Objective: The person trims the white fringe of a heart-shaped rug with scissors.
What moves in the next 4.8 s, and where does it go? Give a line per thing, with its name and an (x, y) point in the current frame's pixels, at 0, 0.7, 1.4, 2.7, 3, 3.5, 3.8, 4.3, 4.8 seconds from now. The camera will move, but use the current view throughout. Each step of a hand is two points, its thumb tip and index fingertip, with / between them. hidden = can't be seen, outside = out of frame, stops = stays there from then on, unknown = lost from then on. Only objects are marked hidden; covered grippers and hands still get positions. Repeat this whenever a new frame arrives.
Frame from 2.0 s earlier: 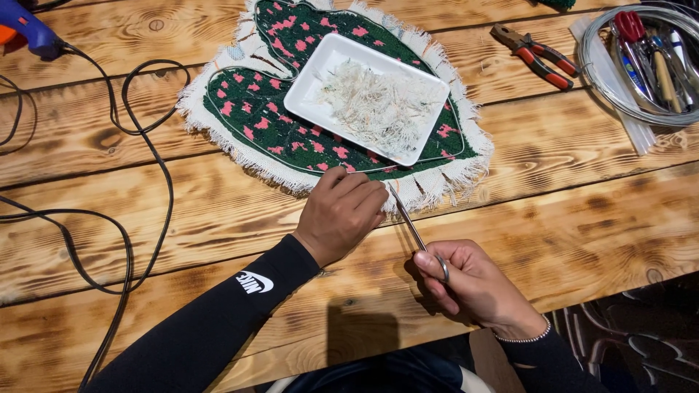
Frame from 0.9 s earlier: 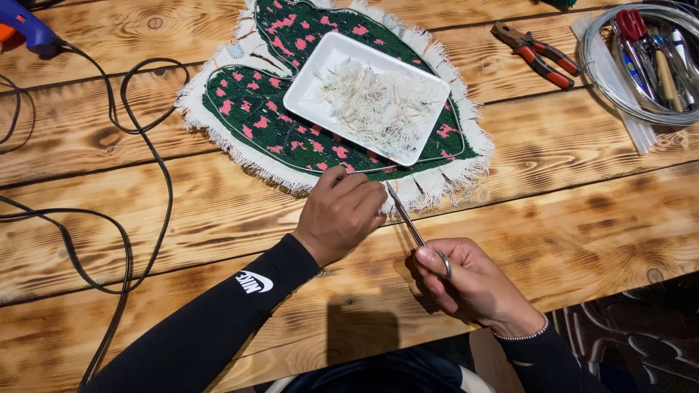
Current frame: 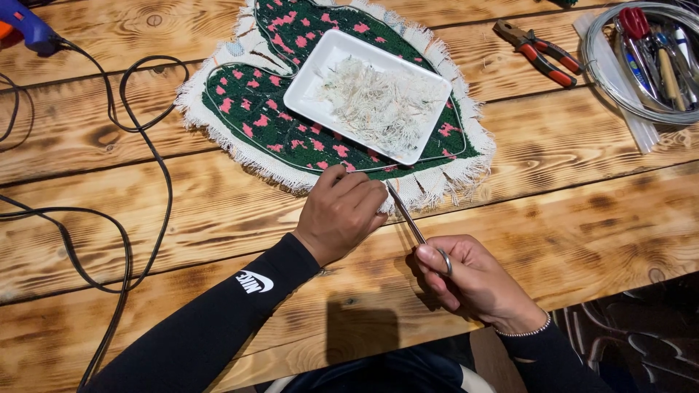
metal scissors: (418, 236) (419, 234) (428, 234) (439, 244) (436, 242) (433, 245) (432, 242) stops
heart-shaped green and pink rug with white fringe: (333, 107) (333, 107) (338, 106) (350, 103) stops
white foam tray of yarn clippings: (368, 97) (368, 97) (370, 97) (384, 94) stops
left hand: (385, 214)/(381, 195) (384, 218)/(380, 197) (371, 198)/(376, 190) (394, 211)/(397, 199) stops
right hand: (423, 245)/(441, 281) (423, 244)/(440, 279) (436, 246)/(449, 282) (449, 259)/(453, 290) (440, 254)/(453, 289) (436, 260)/(449, 292) (434, 255)/(453, 292) stops

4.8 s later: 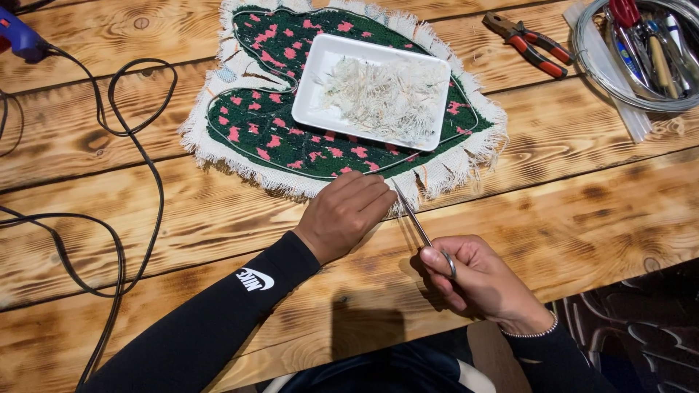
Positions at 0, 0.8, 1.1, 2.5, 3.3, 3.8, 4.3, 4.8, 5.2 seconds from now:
left hand: (384, 207)/(390, 194) (385, 206)/(385, 195) (385, 208)/(386, 195) (385, 210)/(385, 198) (384, 210)/(386, 198) (364, 205)/(367, 191) (374, 207)/(375, 200) stops
right hand: (427, 248)/(445, 284) (430, 247)/(447, 283) (427, 247)/(445, 283) (428, 245)/(449, 283) (427, 248)/(447, 283) (443, 249)/(450, 281) (437, 262)/(445, 295) stops

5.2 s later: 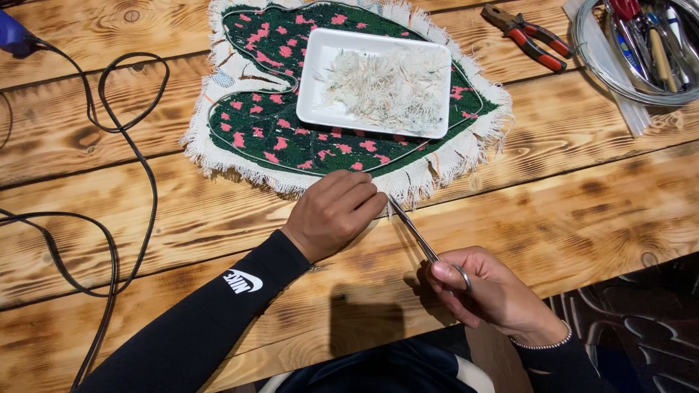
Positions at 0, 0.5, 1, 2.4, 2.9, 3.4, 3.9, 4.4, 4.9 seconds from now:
metal scissors: (425, 247) (425, 245) (422, 243) (419, 239) (422, 236) stops
right hand: (437, 263)/(446, 297) (437, 262)/(445, 294) (428, 259)/(439, 292) (424, 252)/(444, 291) (430, 250)/(446, 287) stops

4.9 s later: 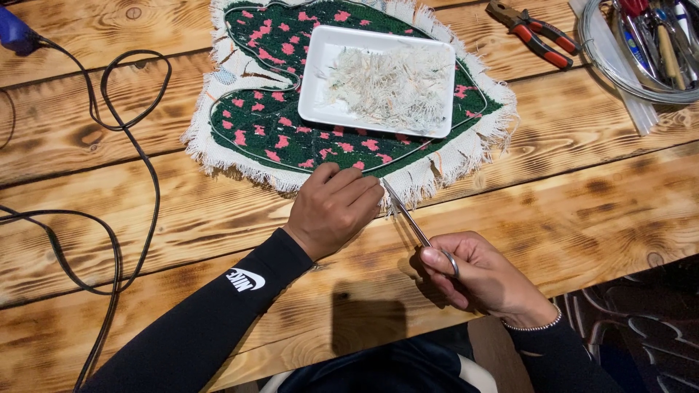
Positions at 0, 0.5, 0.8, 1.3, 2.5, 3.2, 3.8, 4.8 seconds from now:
metal scissors: (421, 234) (416, 233) (417, 232) (417, 232) (422, 234) (407, 250) (401, 245) (398, 243)
left hand: (379, 203)/(377, 190) (379, 203)/(377, 190) (378, 204)/(376, 191) (379, 204)/(376, 191) (364, 203)/(366, 192) stops
right hand: (426, 246)/(445, 284) (422, 249)/(444, 283) (425, 248)/(446, 281) (422, 247)/(444, 281) (425, 270)/(415, 280) (415, 267)/(418, 295) (405, 260)/(415, 294) (400, 257)/(411, 291)

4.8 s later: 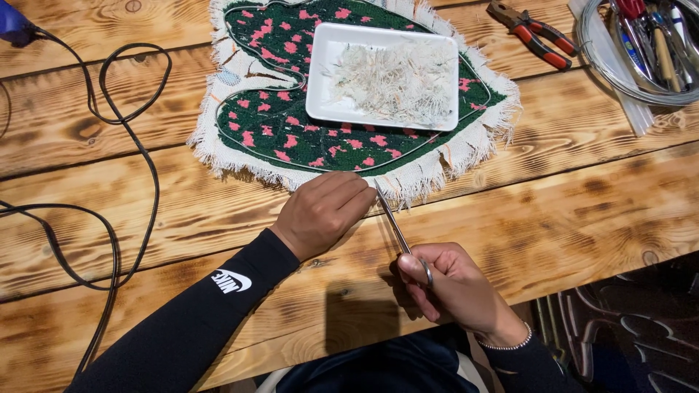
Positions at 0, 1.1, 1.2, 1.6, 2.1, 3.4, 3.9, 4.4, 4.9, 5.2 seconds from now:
metal scissors: (402, 240) (402, 233) (402, 234) (400, 233) (400, 233) (425, 238) (423, 237) (420, 236) stops
right hand: (404, 255)/(415, 289) (405, 246)/(414, 278) (405, 247)/(422, 282) (405, 247)/(425, 283) (405, 247)/(424, 283) (434, 255)/(440, 288) (433, 252)/(439, 285) (428, 252)/(437, 285) (421, 248)/(437, 283) (417, 252)/(434, 285)

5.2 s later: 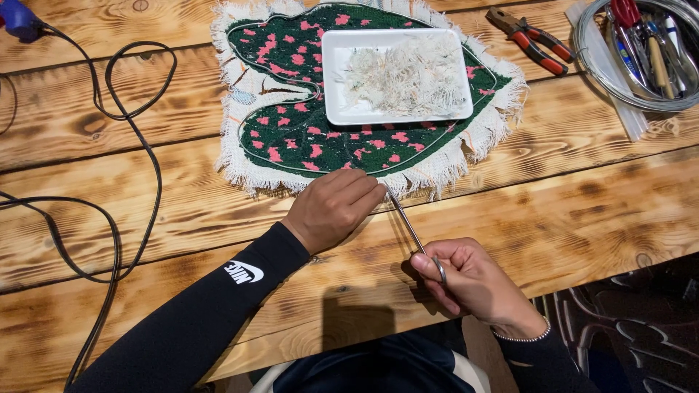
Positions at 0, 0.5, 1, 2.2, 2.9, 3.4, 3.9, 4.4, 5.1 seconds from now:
metal scissors: (416, 239) (417, 237) (416, 236) (414, 235) (414, 237) (416, 237) (405, 243) (399, 244) (399, 244)
left hand: (373, 200)/(378, 187) (374, 200)/(379, 189) (375, 201)/(378, 189) (374, 202)/(377, 191) (375, 201)/(376, 192) (373, 202)/(377, 191) (352, 206)/(354, 193) stops
right hand: (417, 253)/(434, 287) (418, 250)/(436, 286) (418, 250)/(438, 288) (416, 248)/(438, 287) (416, 251)/(439, 287) (418, 251)/(439, 286) (413, 257)/(426, 292) (406, 258)/(418, 292) (405, 257)/(417, 292)

